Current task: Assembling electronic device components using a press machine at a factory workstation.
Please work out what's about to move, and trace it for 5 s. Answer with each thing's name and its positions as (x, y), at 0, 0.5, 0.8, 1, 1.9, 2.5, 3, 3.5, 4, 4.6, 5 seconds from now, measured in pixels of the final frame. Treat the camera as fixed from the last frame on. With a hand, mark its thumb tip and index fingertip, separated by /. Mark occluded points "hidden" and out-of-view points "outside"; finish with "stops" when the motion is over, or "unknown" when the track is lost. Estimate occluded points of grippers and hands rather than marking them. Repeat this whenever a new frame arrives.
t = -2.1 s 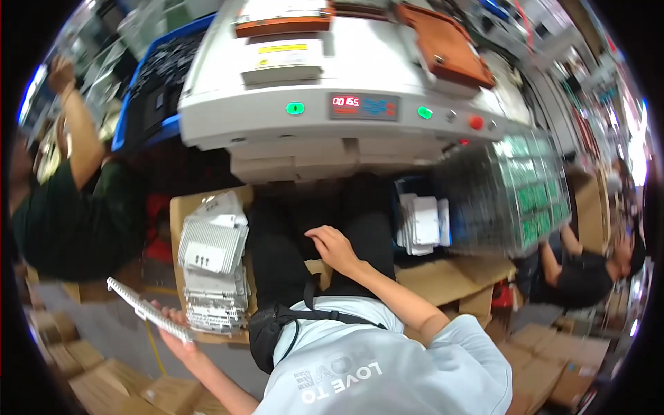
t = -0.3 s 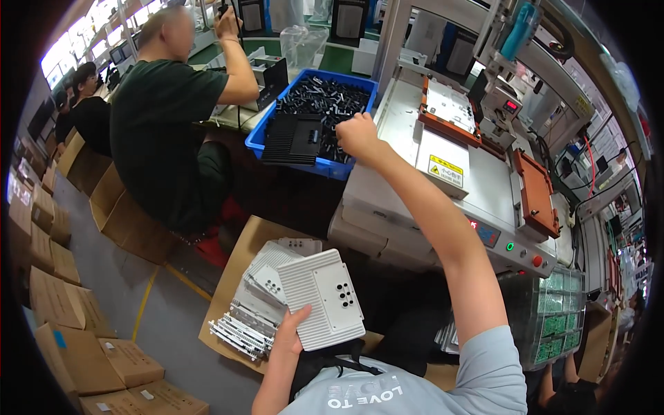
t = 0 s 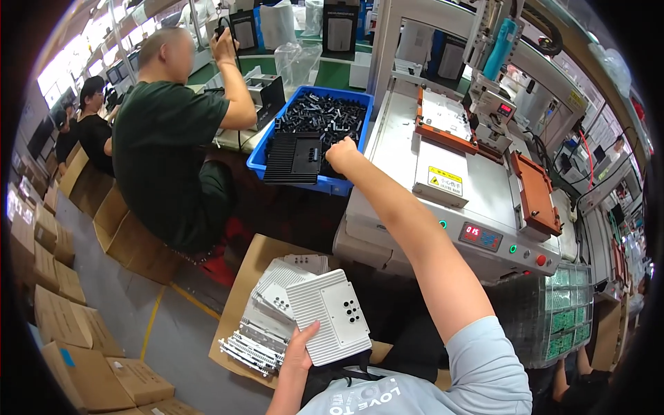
white ribbed housing panel: (329, 316) (328, 315) (333, 312) (335, 310) (329, 311) (330, 313) (331, 312) (368, 323) (369, 328) (372, 327) (381, 323)
handful of black plastic clips: hidden hidden hidden hidden (335, 135) (334, 117) (376, 105) (486, 186) (484, 189) (483, 184) (489, 188)
left hand: (317, 324)/(316, 311) (317, 323)/(315, 311) (321, 319)/(320, 310) (323, 317)/(322, 307) (317, 318)/(316, 308) (317, 318)/(318, 309) (318, 317)/(320, 306) (354, 323)/(358, 314) (356, 327)/(360, 320) (359, 326)/(363, 320) (367, 323)/(372, 316)
right hand: (338, 163)/(335, 161) (334, 157)/(329, 123) (334, 160)/(325, 125) (333, 154)/(327, 125) (337, 147)/(333, 135) (333, 130)/(332, 119) (373, 119)/(371, 104) (489, 191)/(490, 179) (481, 197)/(490, 179) (473, 192)/(477, 174) (500, 191)/(501, 185)

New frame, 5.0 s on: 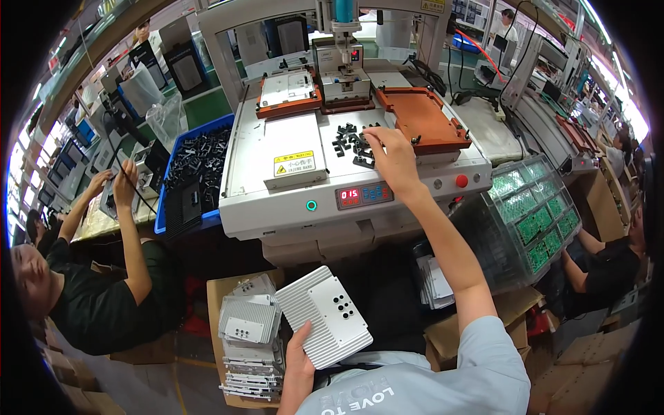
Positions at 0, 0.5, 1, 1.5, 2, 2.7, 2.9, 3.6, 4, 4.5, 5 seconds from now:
white ribbed housing panel: (324, 316) (317, 314) (315, 303) (308, 285) (315, 291) (323, 310) (326, 309) (336, 305) (334, 306) (332, 307) (336, 314)
small black plastic clip: hidden (361, 164) (365, 149) (336, 258) (344, 271) (341, 297) (346, 296) (361, 294) hidden hidden hidden
small white cover plate: (441, 278) (441, 278) (441, 278) (441, 278) (441, 278) (441, 271) (444, 270) (412, 271) (359, 291) (356, 294) (359, 302)
left hand: (308, 323)/(315, 314) (301, 322)/(307, 311) (302, 313)/(306, 300) (317, 303)/(307, 285) (321, 312)/(310, 294) (309, 316)/(310, 307) unknown
right hand: (369, 138)/(369, 131) (363, 168)/(370, 160) (370, 154)/(371, 145) (346, 268)/(343, 255) (347, 277)/(347, 262) (431, 284)/(452, 266) (434, 282)/(452, 267) (429, 271)/(405, 268) (364, 301)/(366, 284) (358, 302)/(360, 283) (364, 310)/(358, 300)

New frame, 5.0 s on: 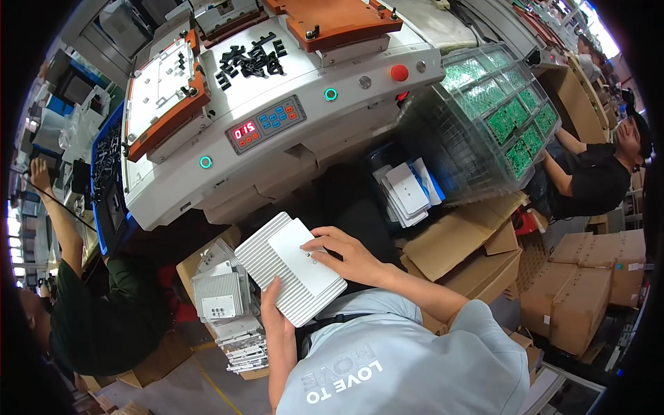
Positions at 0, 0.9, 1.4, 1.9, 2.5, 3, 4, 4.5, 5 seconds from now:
white ribbed housing panel: (290, 269) (290, 271) (293, 281) hidden outside outside outside stops
small white cover plate: (303, 257) (303, 260) (304, 281) hidden hidden hidden hidden hidden hidden
left hand: (277, 279)/(276, 266) (278, 282)/(277, 269) (249, 272)/(289, 256) (278, 283)/(305, 264) (275, 287)/(291, 267) (292, 259)/(303, 237) (288, 277)/(290, 258) (307, 273)/(312, 255) (277, 283)/(280, 266)
right hand: (318, 258)/(308, 248) (319, 257)/(307, 250) (330, 273)/(317, 267) outside outside outside/(362, 1) outside (393, 14)/(395, 13) (356, 80)/(355, 64)

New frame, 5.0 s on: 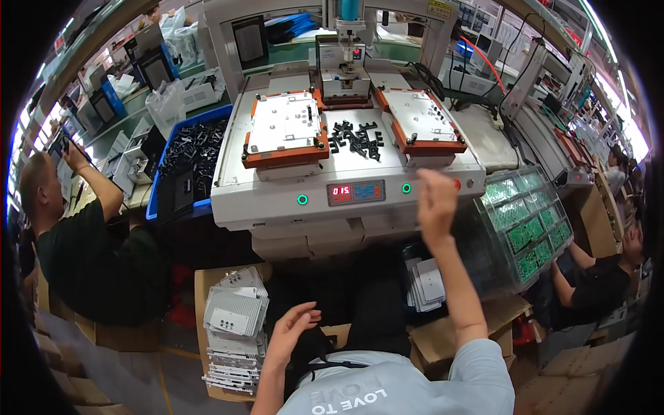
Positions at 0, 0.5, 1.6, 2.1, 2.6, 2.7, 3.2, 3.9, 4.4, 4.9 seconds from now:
white ribbed housing panel: (284, 122) (284, 122) (284, 122) (286, 123) (307, 105) (376, 122) (522, 196) (525, 197) stops
white ribbed housing panel: (234, 311) (234, 311) (234, 311) (234, 311) (234, 311) (234, 311) (226, 313) (219, 305) (225, 331) (300, 319)
left hand: (309, 316)/(315, 305) (307, 318)/(313, 308) (240, 336)/(221, 334) (236, 334)/(230, 335) (231, 327)/(220, 327) (233, 326)/(223, 324) (226, 327)/(212, 325) (225, 331)/(218, 316) (253, 328)/(290, 328) (279, 325)/(278, 309)
right hand: (426, 183)/(428, 172) (399, 199)/(405, 185) (317, 130)/(326, 126) (314, 119)/(325, 125) (341, 102)/(338, 101) (408, 126)/(395, 123) (532, 195)/(527, 196) (449, 218)/(447, 205) (268, 307)/(264, 311) (343, 224)/(345, 219)

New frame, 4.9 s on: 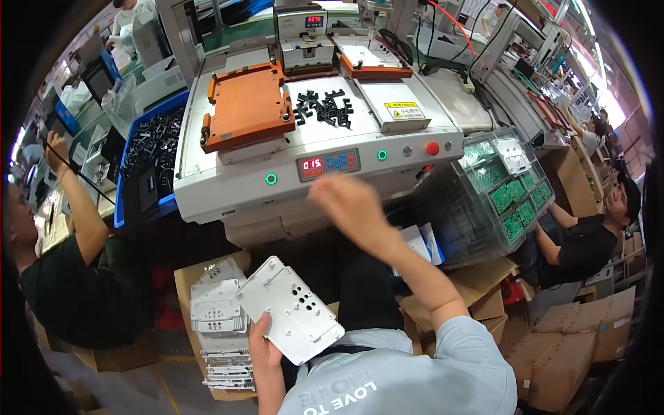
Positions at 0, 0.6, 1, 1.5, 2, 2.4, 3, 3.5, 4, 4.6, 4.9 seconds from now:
white ribbed housing panel: (289, 309) (286, 300) (282, 292) (253, 300) (287, 312) (297, 321) (317, 318) (326, 277) (322, 280) (321, 287) (340, 300)
small black plastic clip: hidden (361, 117) (329, 201) (311, 257) (278, 292) (296, 289) (318, 276) (330, 269) (321, 271) (328, 280) (333, 282)
small white cover plate: (415, 248) (415, 248) (415, 248) (415, 248) (415, 248) (415, 248) (415, 248) (415, 248) (413, 244) (414, 242) (338, 280)
right hand: (321, 198)/(322, 192) (356, 122)/(364, 120) (344, 201)/(337, 192) (321, 260)/(309, 253) (301, 300)/(279, 294) (300, 300)/(284, 278) (313, 300)/(316, 282) (358, 250)/(365, 241) (406, 258)/(425, 237) (406, 259)/(426, 237) (346, 307)/(352, 262)

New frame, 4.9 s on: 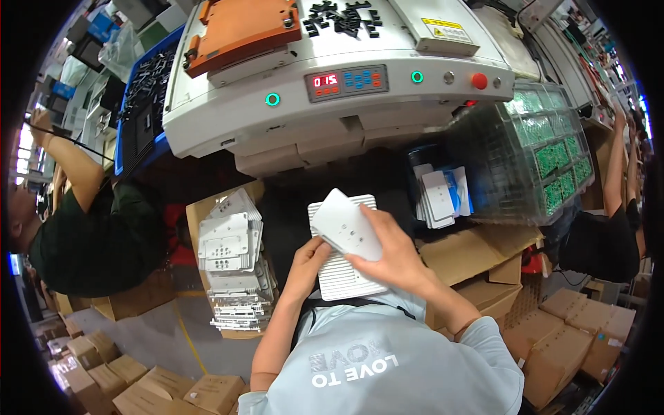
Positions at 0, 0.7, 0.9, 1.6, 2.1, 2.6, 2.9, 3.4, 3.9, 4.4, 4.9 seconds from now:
white ribbed housing panel: (348, 250) (347, 250) (333, 239) (330, 271) (331, 275) (331, 289) (332, 287) (325, 287) outside (253, 13) (249, 18)
small black plastic clip: (345, 223) (356, 228) (360, 230) hidden hidden hidden hidden hidden hidden hidden hidden
small white cover plate: (348, 226) (353, 221) (392, 191) (351, 282) (351, 277) (351, 305) (350, 305) hidden hidden hidden hidden
small white cover plate: hidden (334, 242) (317, 232) (307, 252) (315, 251) (336, 253) (336, 249) (300, 216) (278, 220) (269, 239) (276, 233)
left hand: (326, 244)/(334, 237) (320, 241)/(330, 246) (294, 236)/(310, 232) (287, 236)/(312, 242) (295, 231)/(320, 240) (314, 235)/(341, 240) (318, 233)/(343, 239) (292, 221)/(311, 213) (263, 228)/(266, 215) (256, 245)/(259, 232) (262, 241)/(263, 227)
right hand: (356, 256)/(368, 203) (360, 255)/(374, 202) (398, 232)/(405, 178) (384, 282)/(347, 273) (388, 275)/(348, 267) (382, 295)/(339, 297) (379, 300)/(341, 293) (365, 290)/(354, 270) outside outside outside

